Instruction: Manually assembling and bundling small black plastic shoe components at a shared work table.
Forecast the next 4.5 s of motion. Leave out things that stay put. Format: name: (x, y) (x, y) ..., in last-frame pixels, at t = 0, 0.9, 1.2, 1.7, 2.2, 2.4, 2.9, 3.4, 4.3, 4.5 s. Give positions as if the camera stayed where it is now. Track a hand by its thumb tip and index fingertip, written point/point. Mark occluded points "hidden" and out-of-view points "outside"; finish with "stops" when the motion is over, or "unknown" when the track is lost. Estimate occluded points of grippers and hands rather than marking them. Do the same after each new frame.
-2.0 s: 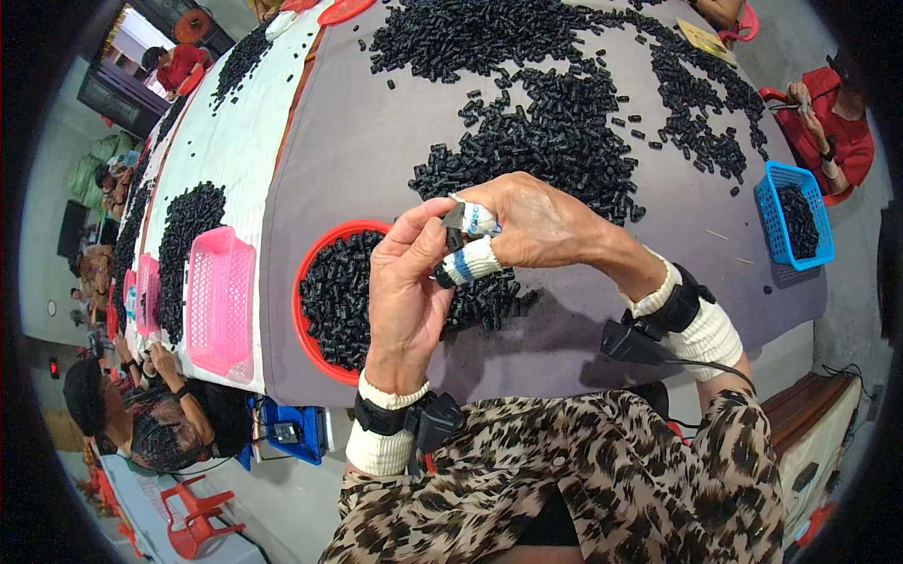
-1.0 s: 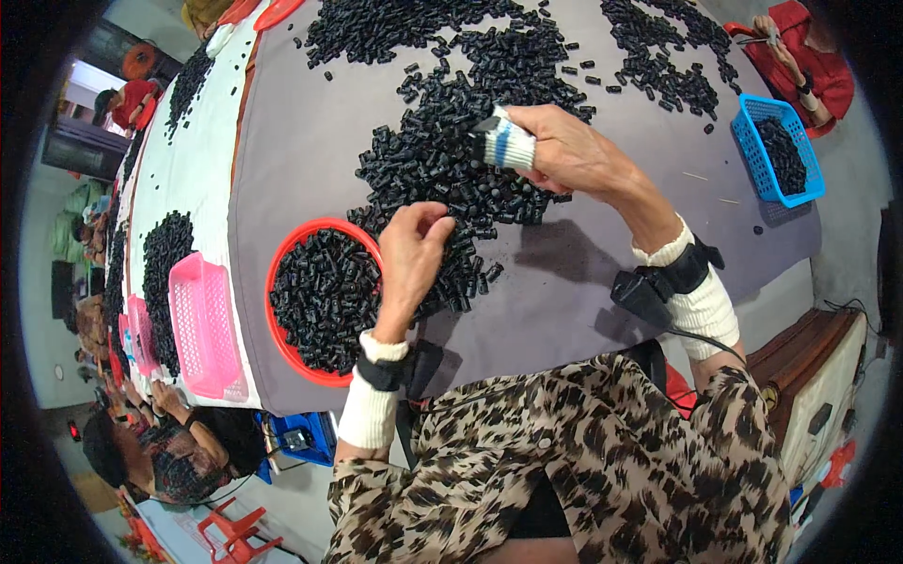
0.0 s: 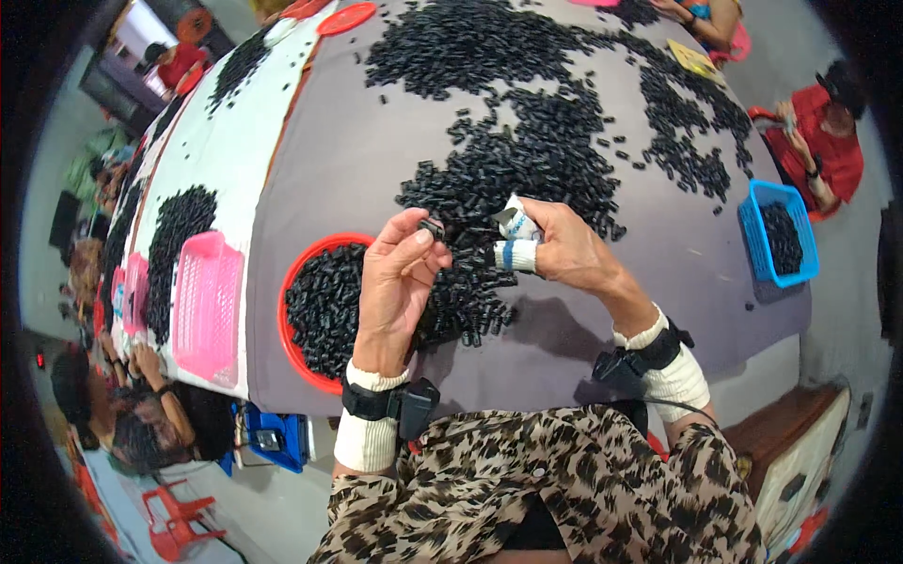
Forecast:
small trimming knife with tape-wrapped handle: (515, 221) (481, 194) (473, 229) (474, 229) (489, 224) (488, 224) (461, 227) (452, 236) stops
small black plastic shoe component: (432, 228) (408, 252) (405, 247) (431, 241) (444, 247) (441, 248) (436, 253) (437, 258) stops
left hand: (422, 233)/(420, 212) (397, 264)/(405, 222) (388, 249)/(397, 218) (408, 241)/(413, 220) (422, 242)/(424, 220) (419, 241)/(421, 218) (415, 249)/(423, 221) (415, 249)/(425, 219) (402, 249)/(418, 220) (407, 250)/(421, 222)
right hand: (495, 251)/(505, 238) (444, 239)/(450, 206) (435, 281)/(428, 210) (437, 267)/(427, 211) (450, 269)/(439, 218) (449, 273)/(440, 211) (433, 284)/(454, 247) (438, 294)/(438, 250) (436, 296)/(457, 260) (439, 299)/(457, 263)

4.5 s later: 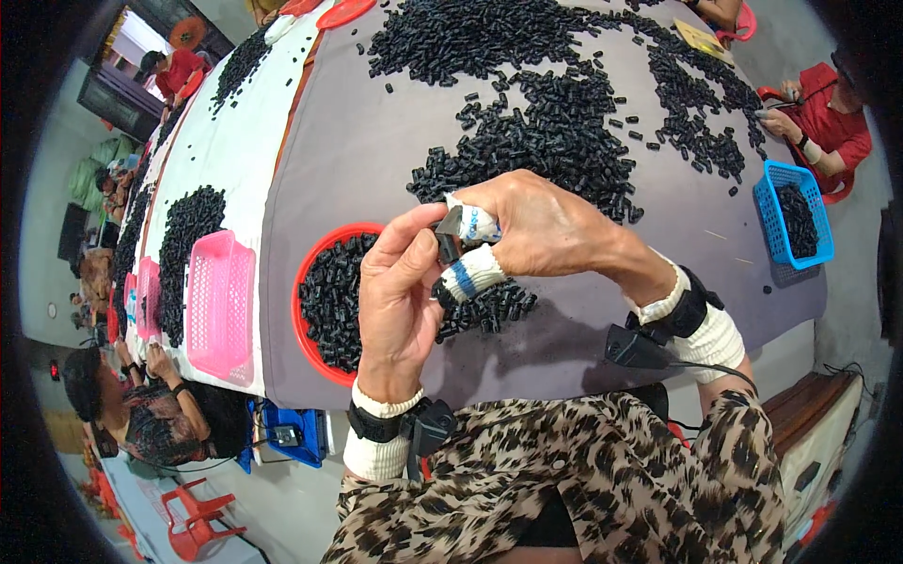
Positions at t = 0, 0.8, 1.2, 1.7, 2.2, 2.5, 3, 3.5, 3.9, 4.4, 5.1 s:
small trimming knife with tape-wrapped handle: (467, 223) (471, 236) (479, 218) (484, 216) (473, 225) (472, 227) (475, 227) (472, 230) (471, 235) (482, 230) (475, 229)
right hand: (455, 286)/(472, 248) (461, 278)/(483, 252) (468, 269)/(483, 243) (469, 264)/(485, 239) (470, 280)/(480, 246) (467, 272)/(482, 247) (467, 271)/(482, 248) (464, 276)/(484, 250) (467, 277)/(482, 253) (468, 275)/(484, 250) (470, 276)/(490, 253)

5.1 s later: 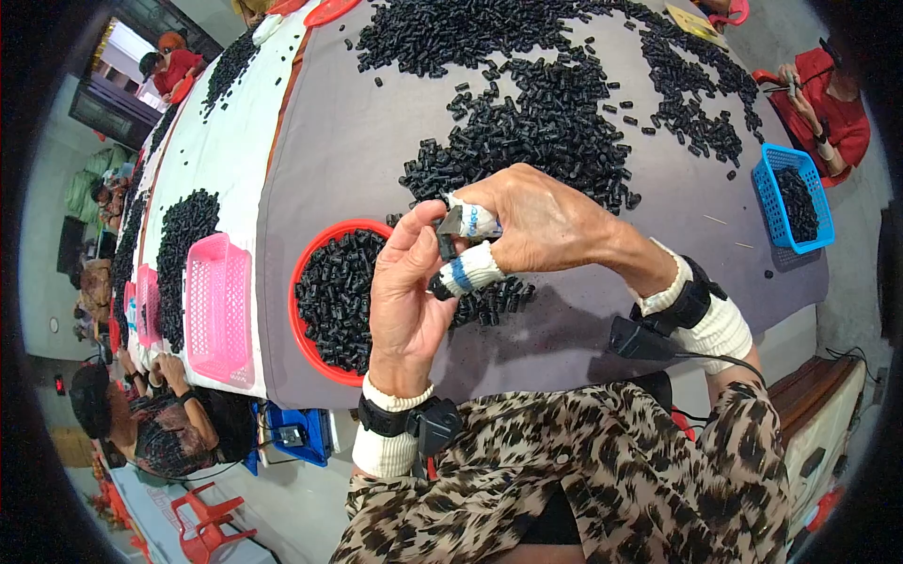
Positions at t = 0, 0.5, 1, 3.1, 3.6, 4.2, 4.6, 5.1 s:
small trimming knife with tape-wrapped handle: (467, 220) (466, 223) (471, 234) (443, 192) (453, 183) (488, 169) (490, 186) (493, 196)
small black plastic shoe component: hidden hidden hidden (386, 231) (407, 244) (432, 225) (441, 229) (441, 216)
left hand: (414, 237)/(430, 206) (416, 235)/(431, 206) (421, 241)/(433, 208) (359, 239)/(371, 212) (382, 249)/(390, 234) (418, 226)/(424, 196) (421, 227)/(430, 200) (418, 212)/(429, 183)
right hand: (463, 269)/(483, 244) (464, 264)/(483, 240) (477, 258)/(490, 242) (415, 241)/(441, 217) (425, 228)/(436, 215) (458, 213)/(473, 197) (466, 223)/(477, 209) (466, 242)/(485, 213)

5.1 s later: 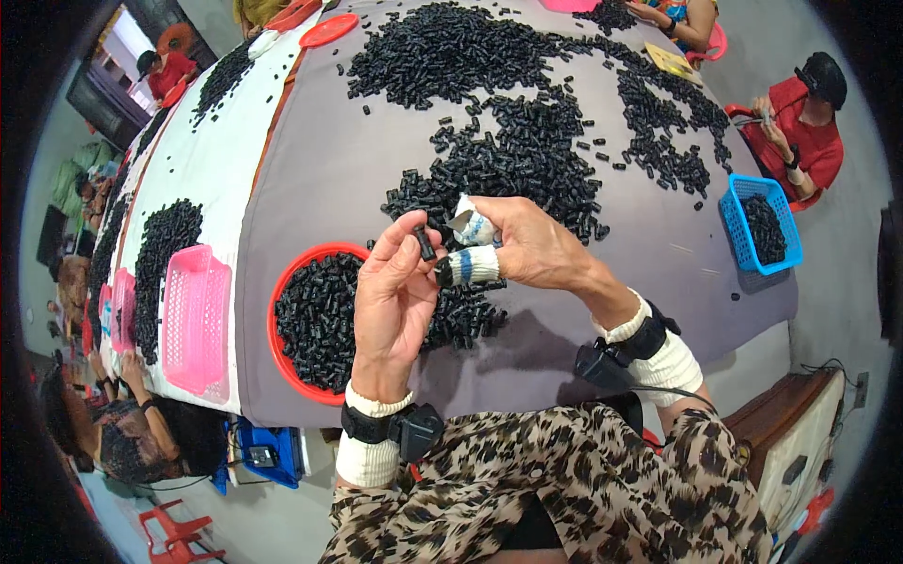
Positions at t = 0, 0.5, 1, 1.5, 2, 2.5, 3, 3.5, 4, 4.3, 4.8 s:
small trimming knife with tape-wrapped handle: (473, 226) (476, 235) (475, 238) (474, 240) (475, 249) (475, 252) (472, 259) (478, 244) (472, 248) (471, 255) (473, 262)
small black plastic shoe component: (425, 243) (451, 253) (457, 257) (456, 257) (460, 263) (460, 266) (458, 269) (459, 262) (458, 268) (458, 274) (454, 266)
left hand: (404, 238)/(415, 211) (428, 242)/(441, 219) (437, 243)/(449, 223) (434, 243)/(448, 222) (442, 249)/(451, 230) (442, 254)/(448, 232) (445, 249)/(451, 232) (438, 248)/(448, 230) (434, 253)/(441, 238) stops
right hand: (446, 267)/(464, 242) (455, 281)/(471, 253) (457, 286)/(475, 257) (458, 281)/(479, 258) (464, 282)/(484, 263) (480, 275)/(480, 262) (480, 281)/(482, 263) (459, 289)/(484, 262) (459, 290)/(479, 260) (461, 293)/(479, 271) (462, 297)/(476, 279)

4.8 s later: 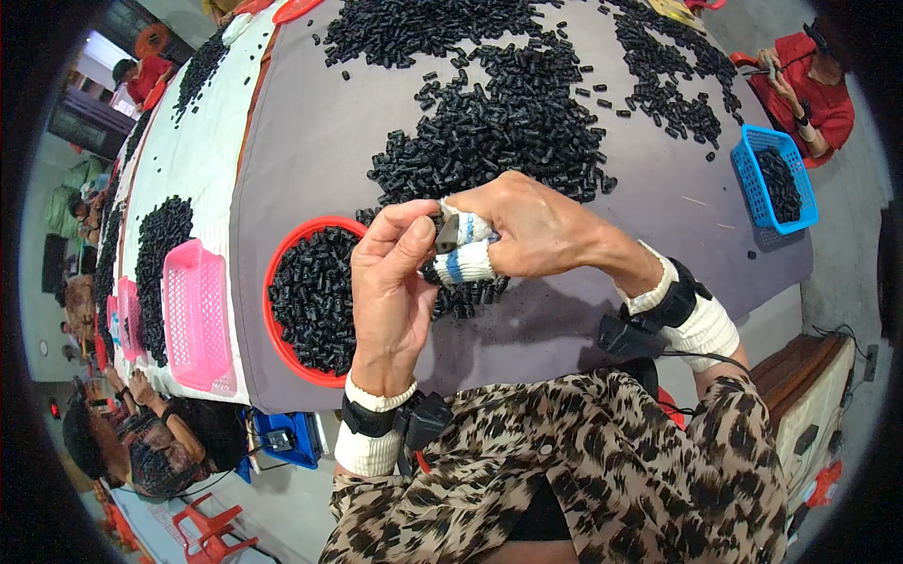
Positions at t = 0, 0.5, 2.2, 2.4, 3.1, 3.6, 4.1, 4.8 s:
right hand: (452, 270)/(469, 246) (449, 269)/(465, 234) (455, 268)/(475, 228) (451, 266)/(476, 231) stops

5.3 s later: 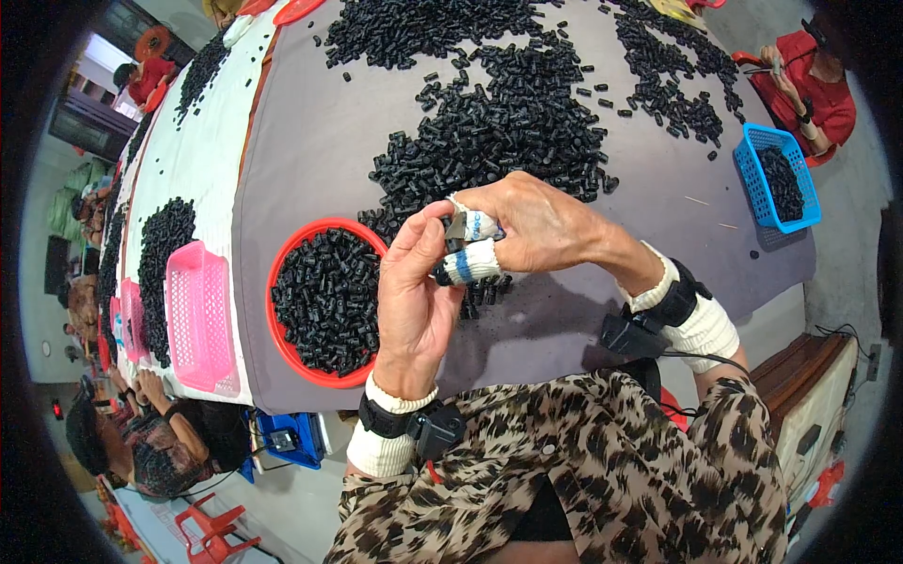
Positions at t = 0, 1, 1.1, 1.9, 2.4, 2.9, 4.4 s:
small trimming knife with tape-wrapped handle: (471, 226) (478, 208) (478, 212) (462, 217) (465, 220) stops
left hand: (419, 224)/(439, 202) (436, 226)/(437, 204) (450, 231)/(444, 208) (421, 233)/(433, 205) (424, 230)/(436, 203) (430, 229)/(443, 205) (417, 228)/(434, 204)

